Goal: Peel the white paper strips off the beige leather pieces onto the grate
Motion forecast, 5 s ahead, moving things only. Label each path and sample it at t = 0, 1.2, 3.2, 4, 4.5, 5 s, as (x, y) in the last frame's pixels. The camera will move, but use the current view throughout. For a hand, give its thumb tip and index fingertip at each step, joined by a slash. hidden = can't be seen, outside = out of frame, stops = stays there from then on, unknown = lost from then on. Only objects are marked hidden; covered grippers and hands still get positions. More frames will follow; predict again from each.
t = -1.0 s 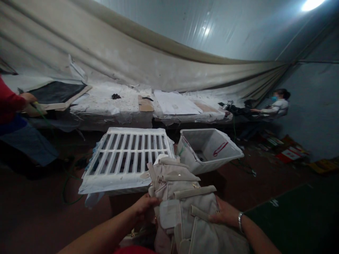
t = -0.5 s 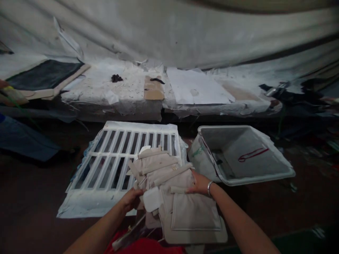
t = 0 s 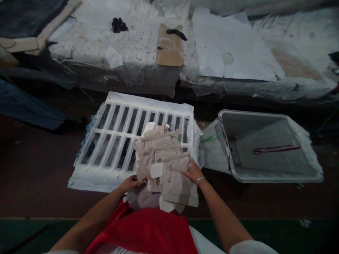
stack of beige leather pieces: (163, 168) (167, 162) stops
beige leather piece with white strip: hidden (85, 165) (57, 141) (71, 140) (67, 138) (66, 137)
beige leather piece with white strip: hidden hidden outside (36, 157) (43, 149) (49, 140)
beige leather piece with white strip: hidden hidden outside (37, 157) (42, 149) (48, 141)
right hand: (182, 172)/(189, 159) (89, 148)/(96, 147) (67, 137)/(64, 139) (73, 141)/(80, 141) (65, 141)/(73, 136) (66, 134)/(72, 138)

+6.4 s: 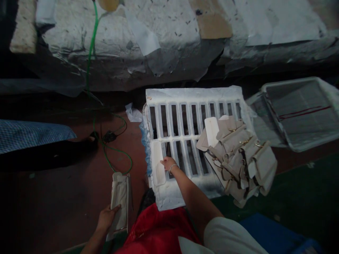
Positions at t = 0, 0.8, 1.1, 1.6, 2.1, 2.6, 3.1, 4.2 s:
beige leather piece with white strip: (120, 203) (132, 197) (135, 188) (139, 146) (141, 132) (149, 122) (138, 127) (151, 104)
beige leather piece with white strip: (120, 203) (130, 198) (131, 189) (123, 159) (121, 150) (102, 147) (130, 144) (125, 153)
left hand: (119, 204)/(117, 207) (129, 199)/(126, 201) (131, 191)/(127, 193) (116, 161)/(116, 161) (110, 148)/(114, 149) (107, 137)/(98, 130) (135, 132)/(134, 128) (121, 135)/(127, 145)
right hand: (160, 162)/(161, 164) (161, 162)/(163, 162) (157, 160)/(157, 149) (152, 152)/(153, 144) (139, 137)/(137, 137) (161, 124)/(157, 124) (143, 128)/(139, 125) (151, 109)/(154, 112)

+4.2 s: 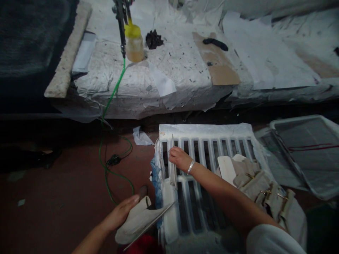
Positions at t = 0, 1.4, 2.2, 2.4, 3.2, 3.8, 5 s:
beige leather piece with white strip: (173, 162) (163, 155) stops
beige leather piece with white strip: (142, 222) hidden (170, 184) (170, 184) (139, 215) (181, 226) (204, 231)
right hand: (169, 159)/(171, 161) (168, 159)/(169, 161) (169, 159)/(170, 163) (169, 159)/(171, 162) (164, 164)/(165, 155) (179, 216)/(171, 213) (197, 230)/(197, 232)

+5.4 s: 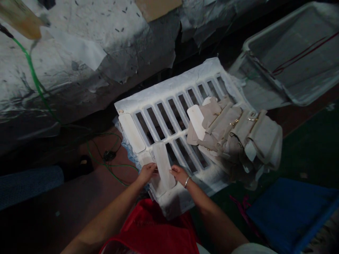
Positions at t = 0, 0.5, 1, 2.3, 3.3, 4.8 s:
beige leather piece with white strip: (163, 168) (159, 175) (162, 174) (165, 168) (166, 171) (166, 171)
beige leather piece with white strip: hidden hidden hidden hidden (200, 141) (143, 125)
left hand: (158, 165)/(158, 167) (159, 171)/(158, 175) (159, 168)/(157, 172) (162, 179)/(169, 172) (183, 134)/(191, 137) (139, 119)/(136, 126)
right hand: (170, 171)/(171, 173) (169, 178)/(171, 179) (167, 175)/(168, 176) unknown

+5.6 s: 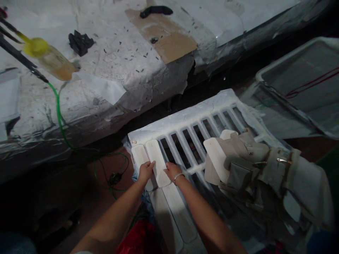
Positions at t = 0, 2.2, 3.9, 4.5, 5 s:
left hand: (154, 162)/(151, 169) (154, 155)/(156, 154) (145, 163)/(153, 161) (145, 167)/(154, 159) (148, 159)/(156, 152)

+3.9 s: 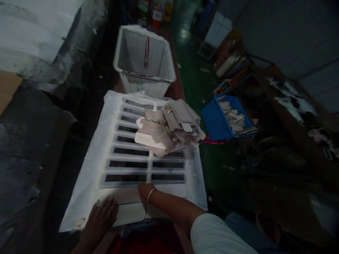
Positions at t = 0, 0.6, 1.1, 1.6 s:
left hand: (112, 217)/(117, 204) (117, 219)/(116, 202) (111, 211)/(111, 197) (137, 208)/(137, 196)

